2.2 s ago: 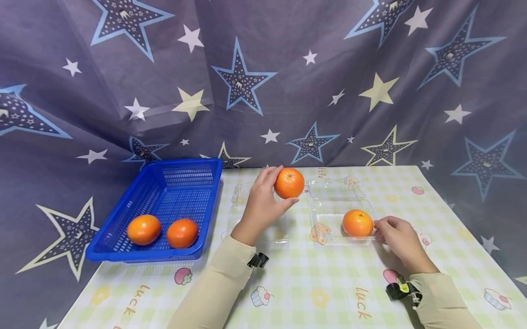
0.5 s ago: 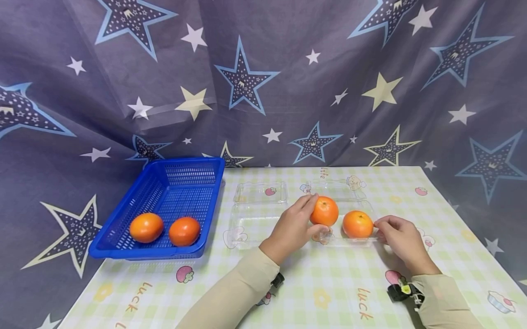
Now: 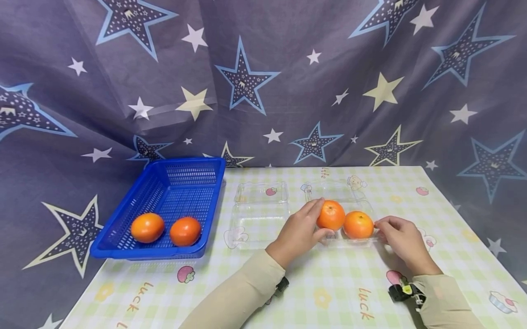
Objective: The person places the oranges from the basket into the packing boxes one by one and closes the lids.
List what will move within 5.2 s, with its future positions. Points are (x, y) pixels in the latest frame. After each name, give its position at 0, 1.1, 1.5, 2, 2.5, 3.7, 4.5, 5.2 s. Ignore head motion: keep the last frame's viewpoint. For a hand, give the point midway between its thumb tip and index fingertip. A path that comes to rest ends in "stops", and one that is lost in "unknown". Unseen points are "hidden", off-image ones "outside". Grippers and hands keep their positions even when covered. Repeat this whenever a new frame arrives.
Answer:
left hand: (322, 214) (324, 220) (324, 221) (323, 222) (322, 222) (321, 222) (314, 202) (309, 206)
right hand: (368, 221) (367, 223) (368, 223) (367, 223) (368, 224) (368, 224) (369, 212) (363, 201)

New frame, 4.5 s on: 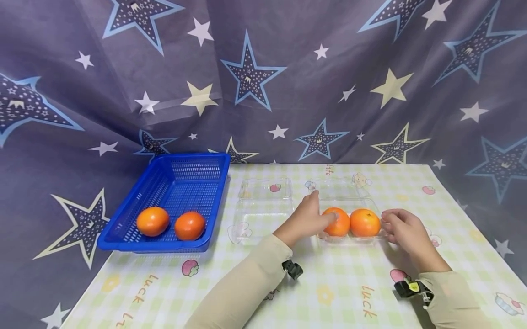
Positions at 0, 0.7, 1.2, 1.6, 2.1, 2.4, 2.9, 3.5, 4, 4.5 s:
left hand: (319, 200) (313, 203) (309, 199) (308, 199) (308, 197) (308, 193) (307, 189) (313, 192) (314, 198) (314, 202)
right hand: (375, 211) (368, 200) (365, 196) (364, 197) (365, 196) (366, 195) (369, 193) (380, 192) (378, 191) (384, 196)

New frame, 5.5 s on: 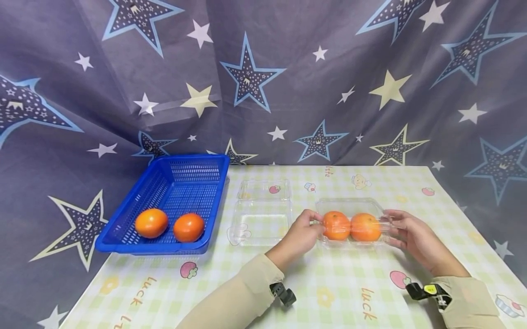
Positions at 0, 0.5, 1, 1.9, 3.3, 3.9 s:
left hand: (317, 223) (314, 224) (314, 225) (320, 238) stops
right hand: (379, 216) (377, 222) (375, 231) (380, 236) stops

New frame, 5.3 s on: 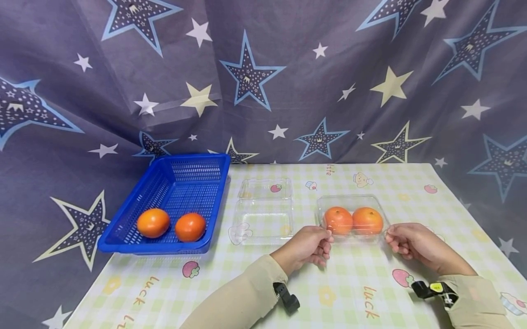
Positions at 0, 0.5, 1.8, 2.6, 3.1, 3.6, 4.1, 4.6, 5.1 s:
orange: (338, 220) (344, 215) (362, 208) stops
orange: (368, 221) (374, 217) (392, 210) stops
clear plastic clamshell box: (352, 218) (358, 214) (376, 206) stops
clear plastic clamshell box: (263, 211) (263, 211) (263, 211) (263, 211) (263, 211) (263, 211) (263, 211) (266, 210) (278, 212)
left hand: (325, 237) (326, 237) (321, 241) (275, 208) (256, 201) (248, 203) (246, 207) (250, 209) (257, 211)
right hand: (380, 236) (384, 230) (416, 211) (362, 192) (331, 197) (305, 210) (294, 220) (292, 224) (297, 224)

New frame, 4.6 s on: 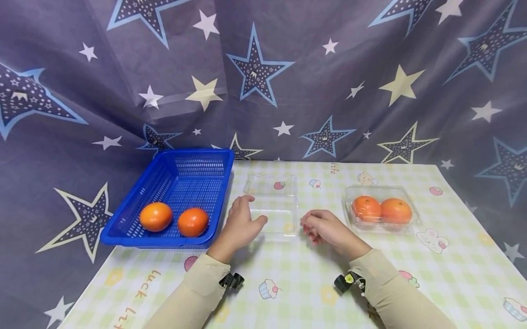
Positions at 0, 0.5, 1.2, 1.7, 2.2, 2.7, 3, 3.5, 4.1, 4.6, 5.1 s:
clear plastic clamshell box: (271, 207) (282, 210) stops
left hand: (253, 206) (261, 208) (263, 209) (265, 207) (267, 204) (255, 198) (244, 194) (220, 189) (206, 193) (199, 201) (201, 216)
right hand: (296, 223) (301, 223) (307, 221) stops

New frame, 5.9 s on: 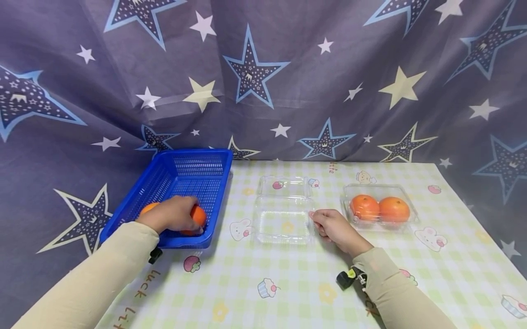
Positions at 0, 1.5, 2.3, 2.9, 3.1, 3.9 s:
reddish orange: (194, 218) (197, 188) (226, 178) (252, 177) (256, 179) (270, 191)
left hand: (197, 218) (200, 185) (228, 173) (254, 176) (259, 178) (268, 191)

